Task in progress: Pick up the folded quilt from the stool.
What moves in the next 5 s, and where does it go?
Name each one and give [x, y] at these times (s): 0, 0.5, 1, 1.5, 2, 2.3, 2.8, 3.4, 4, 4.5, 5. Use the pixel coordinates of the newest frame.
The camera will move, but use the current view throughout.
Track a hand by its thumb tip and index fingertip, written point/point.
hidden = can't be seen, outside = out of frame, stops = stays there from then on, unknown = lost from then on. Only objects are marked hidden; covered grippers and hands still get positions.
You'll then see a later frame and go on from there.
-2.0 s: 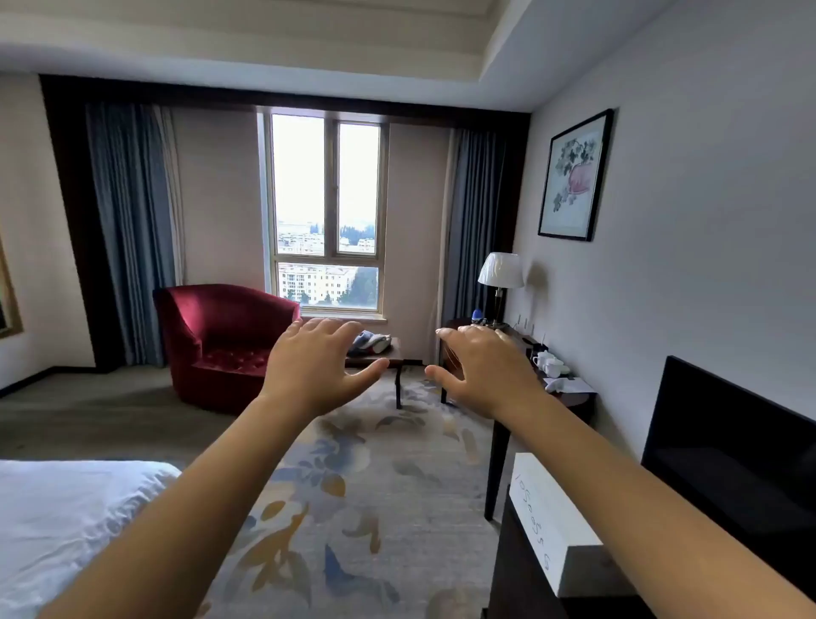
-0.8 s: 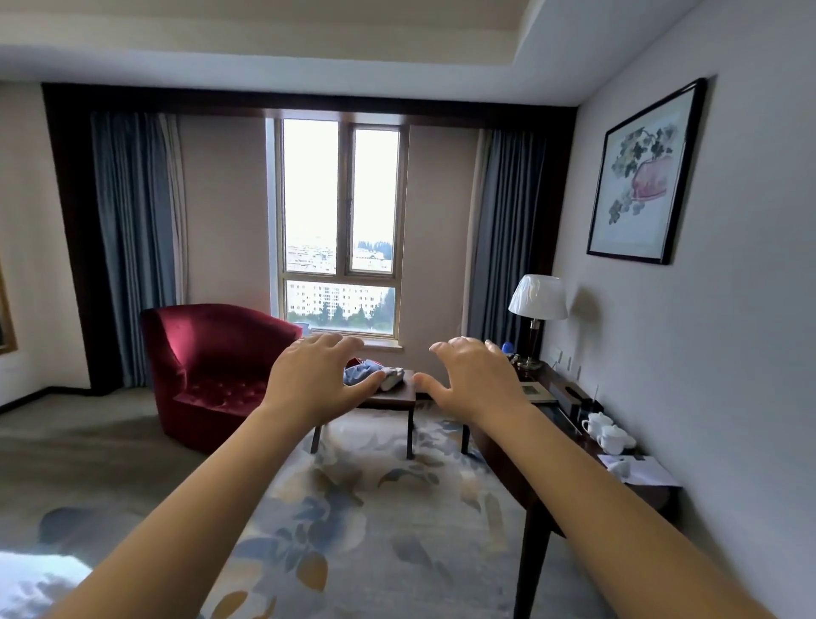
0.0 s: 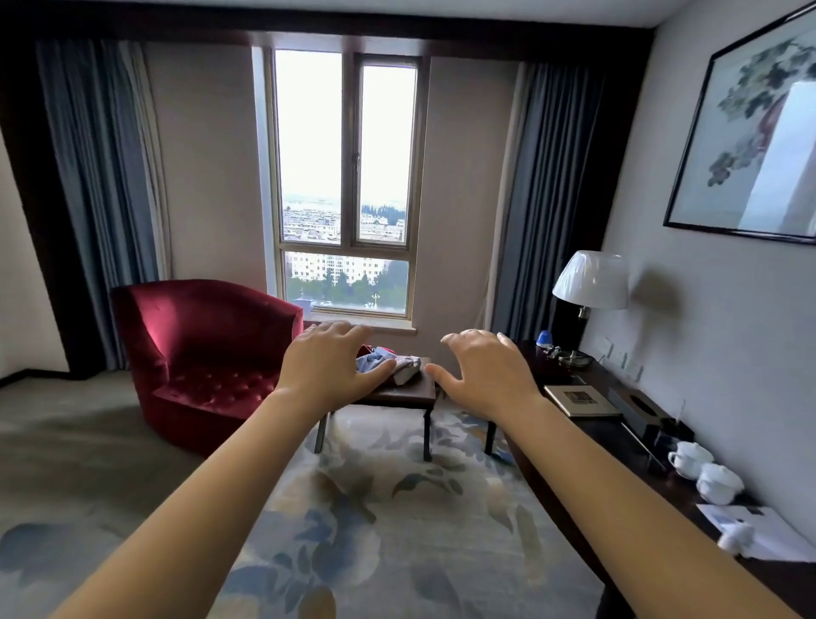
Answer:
left hand: [394, 360]/[371, 335] [396, 281]/[380, 264] [393, 270]/[381, 259] [388, 251]/[380, 244] [387, 250]/[381, 242] [390, 245]/[384, 238] [390, 246]/[384, 242] [384, 264]/[379, 262] [385, 330]/[380, 332] [380, 364]/[379, 351] [382, 369]/[379, 355]
right hand: [427, 363]/[444, 338] [416, 289]/[427, 277] [409, 274]/[417, 266] [398, 252]/[407, 245] [397, 249]/[404, 245] [401, 246]/[406, 242] [398, 249]/[402, 246] [391, 267]/[394, 266] [387, 334]/[385, 327] [393, 366]/[384, 353] [391, 369]/[383, 355]

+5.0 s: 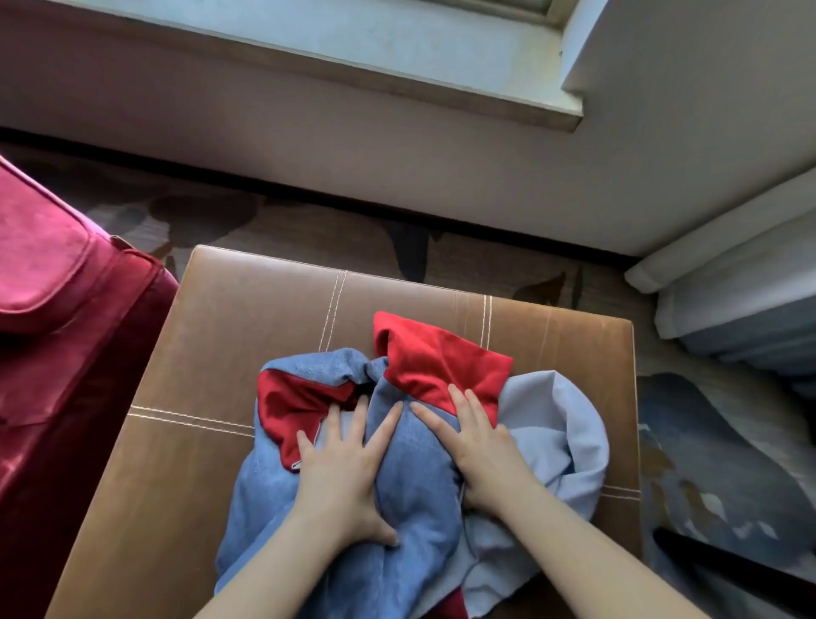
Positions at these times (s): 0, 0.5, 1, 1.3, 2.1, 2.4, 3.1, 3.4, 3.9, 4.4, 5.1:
blue, red and gray quilt: [413, 475] [414, 477] [402, 413] [308, 239] hidden hidden hidden hidden hidden hidden hidden
left hand: [401, 529]/[395, 396] [387, 475]/[403, 404] [331, 444]/[373, 329] unknown
right hand: [452, 466]/[417, 397] [452, 459]/[420, 409] [460, 404]/[403, 323] unknown

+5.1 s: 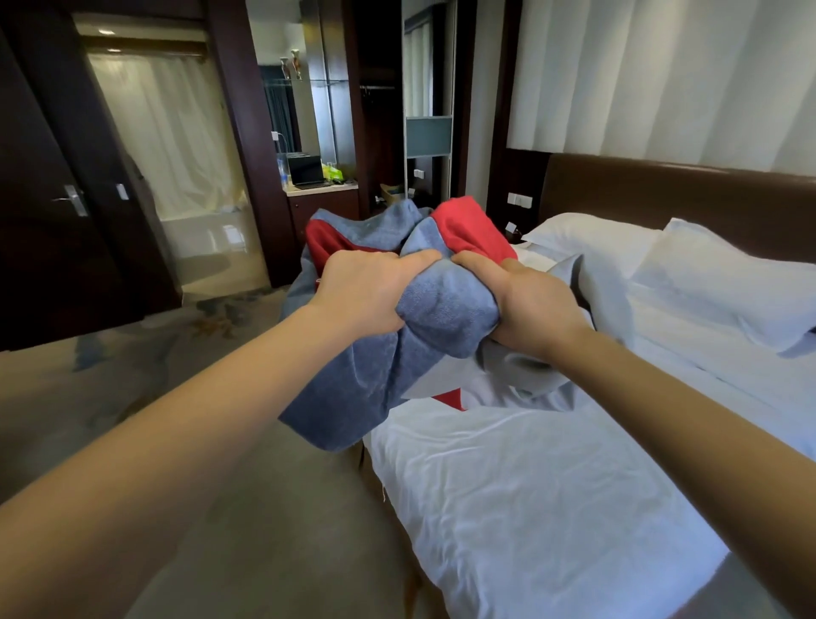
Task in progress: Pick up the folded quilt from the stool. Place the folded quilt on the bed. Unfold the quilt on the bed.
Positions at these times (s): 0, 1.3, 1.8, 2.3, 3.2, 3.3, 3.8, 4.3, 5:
blue, red and gray quilt: [440, 316] [439, 255] [445, 299] [434, 343] [433, 348] [434, 351] [438, 345] [450, 374] [453, 375]
left hand: [417, 296]/[440, 249] [434, 245]/[448, 231] [442, 290]/[460, 281] [434, 335]/[449, 335] [439, 357]/[451, 348] [438, 357]/[447, 351] [449, 349]/[450, 355] [462, 412]/[466, 408] [454, 404]/[458, 398]
right hand: [474, 315]/[456, 250] [455, 259]/[454, 230] [455, 305]/[462, 284] [440, 348]/[451, 335] [437, 361]/[457, 340] [444, 365]/[457, 341] [463, 366]/[461, 363] [481, 428]/[481, 419] [490, 413]/[486, 406]

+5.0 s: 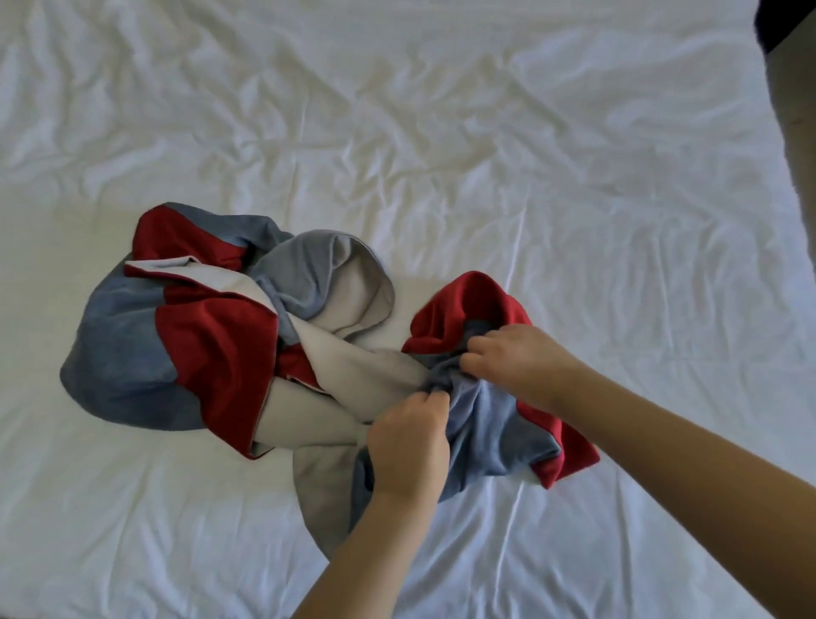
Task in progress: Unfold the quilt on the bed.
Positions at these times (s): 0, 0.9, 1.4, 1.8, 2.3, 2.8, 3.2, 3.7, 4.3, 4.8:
blue, red and gray quilt: [338, 370] [456, 373] [412, 373] [379, 400] [363, 434] [365, 427] [362, 461] [338, 467] [218, 494] [221, 486]
left hand: [425, 444]/[435, 436] [640, 395]/[622, 384] [433, 351]/[434, 317] [377, 452]/[390, 450] [378, 482]/[364, 481] [343, 457]/[344, 444] [285, 547]/[292, 547] [210, 402]/[252, 387] [73, 497]/[106, 480] [63, 395]/[83, 371]
right hand: [507, 377]/[494, 377] [675, 330]/[649, 328] [498, 356]/[506, 339] [504, 482]/[489, 473] [400, 503]/[430, 505] [387, 488]/[382, 480] [377, 585]/[372, 560] [231, 432]/[259, 375] [126, 499]/[183, 446] [130, 367]/[144, 338]

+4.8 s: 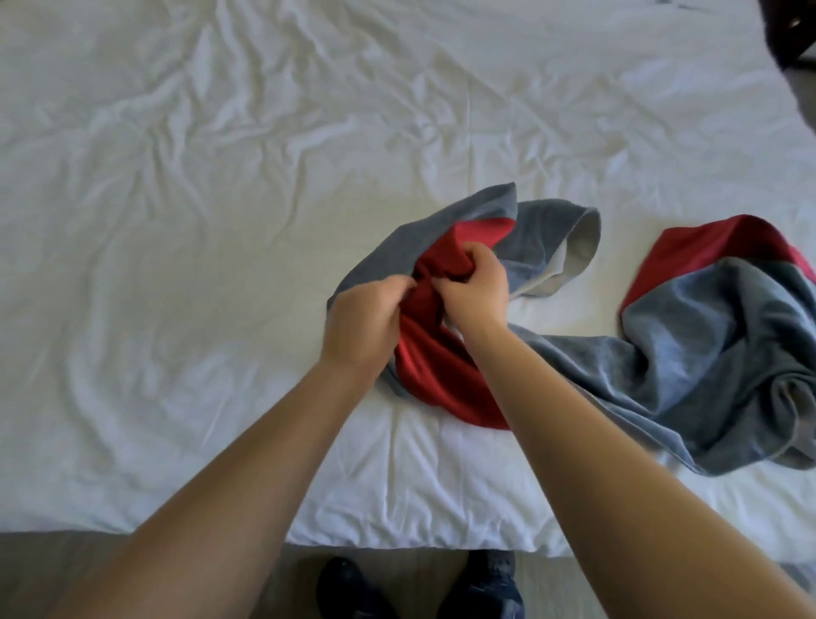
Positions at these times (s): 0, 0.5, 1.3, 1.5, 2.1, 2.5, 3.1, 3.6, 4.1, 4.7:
blue, red and gray quilt: [561, 364] [500, 352] [479, 341] [463, 324] [447, 316] [446, 332] [436, 292] [423, 296] [343, 245] [337, 244]
left hand: [397, 295]/[411, 276] [244, 302]/[247, 267] [366, 239]/[370, 214] [304, 217]/[293, 176] [330, 274]/[356, 237] [338, 270]/[355, 263] [183, 241]/[207, 231] [322, 257]/[354, 229] [132, 145]/[161, 140] [214, 225]/[232, 174]
right hand: [438, 278]/[446, 255] [310, 326]/[292, 252] [439, 253]/[430, 252] [455, 184]/[444, 187] [437, 236]/[388, 205] [406, 251]/[396, 261] [497, 184]/[450, 182] [366, 286]/[376, 248] [302, 147]/[288, 154] [269, 248]/[300, 185]

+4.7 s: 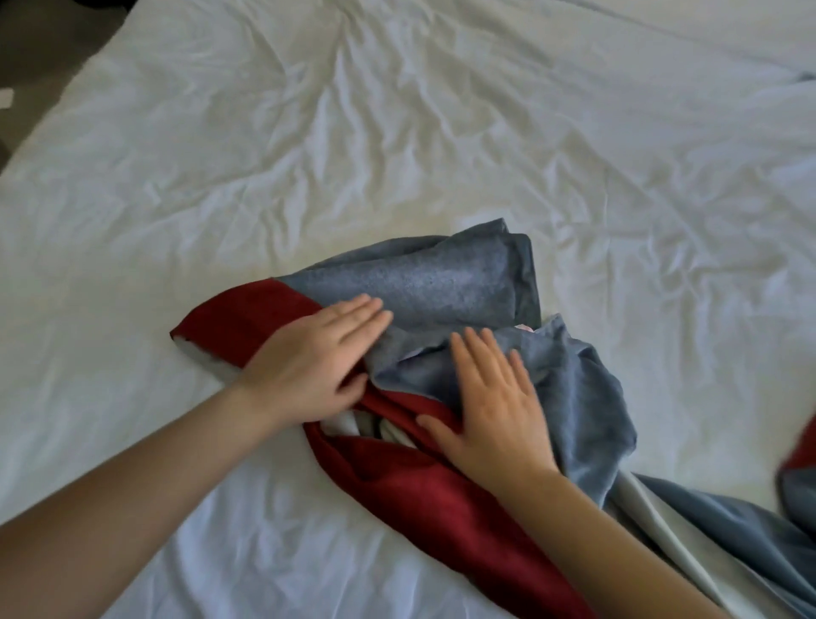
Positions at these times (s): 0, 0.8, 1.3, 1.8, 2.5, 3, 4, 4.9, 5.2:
blue, red and gray quilt: [510, 428] [526, 419] [454, 444] [304, 389] [259, 371] [227, 354] [276, 409] [324, 445] [322, 484]
left hand: [355, 376]/[380, 315] [422, 389]/[471, 360] [219, 312]/[253, 306] [18, 377]/[69, 334] [11, 406]/[38, 361] outside outside/[31, 355] [176, 479]/[211, 457] [200, 571]/[213, 520]
right hand: [422, 416]/[458, 335] [537, 423]/[520, 361] [287, 402]/[302, 325] outside/[15, 409] [177, 370]/[154, 331] [20, 375]/[14, 315] [142, 467]/[134, 426] [341, 474]/[337, 455] [292, 571]/[321, 548]

